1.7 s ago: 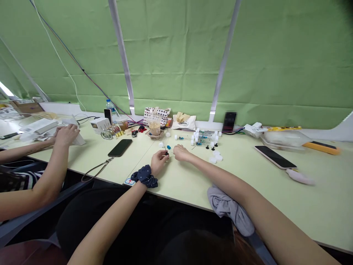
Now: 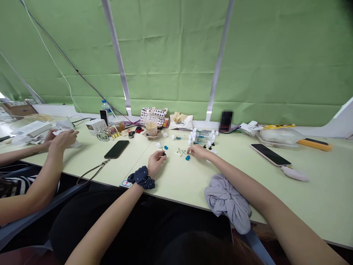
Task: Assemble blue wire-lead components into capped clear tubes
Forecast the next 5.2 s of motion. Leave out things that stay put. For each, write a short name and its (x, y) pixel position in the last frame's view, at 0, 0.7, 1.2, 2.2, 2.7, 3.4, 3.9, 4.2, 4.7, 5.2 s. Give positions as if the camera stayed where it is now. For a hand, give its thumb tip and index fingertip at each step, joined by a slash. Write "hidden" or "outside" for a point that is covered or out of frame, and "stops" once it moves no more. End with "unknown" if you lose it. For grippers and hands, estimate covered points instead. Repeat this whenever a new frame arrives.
thin metal pin: hidden hidden hidden (184, 149) (167, 153) stops
right hand: (193, 153)/(188, 154) (192, 153)/(188, 154) (193, 152)/(188, 154) (189, 152)/(186, 152) (171, 154)/(168, 155) stops

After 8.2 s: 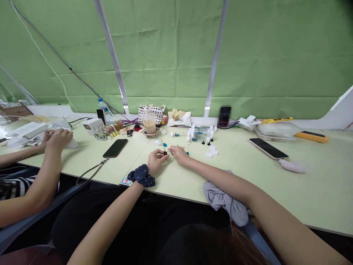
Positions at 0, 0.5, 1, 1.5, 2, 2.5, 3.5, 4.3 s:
left hand: (170, 156)/(165, 155) (169, 156)/(165, 154) (170, 156)/(166, 155) (170, 156)/(166, 155) (170, 156)/(166, 155) (169, 155)/(164, 154) (164, 151)/(160, 151) (165, 152)/(162, 150)
right hand: (169, 149)/(171, 155) (169, 150)/(169, 151) (168, 149)/(170, 152) (168, 149)/(170, 155) (168, 152)/(169, 154) (169, 150)/(172, 152) (171, 152)/(172, 154) (202, 141)/(203, 138)

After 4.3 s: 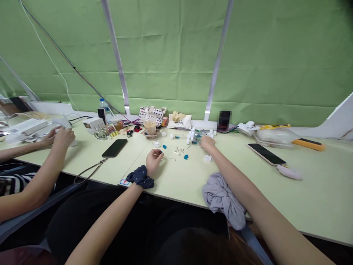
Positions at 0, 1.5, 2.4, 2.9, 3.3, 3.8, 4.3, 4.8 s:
right hand: (202, 144)/(202, 141) (169, 155)/(169, 153) (170, 153)/(172, 152) (170, 148)/(172, 152) (169, 153)/(170, 154) stops

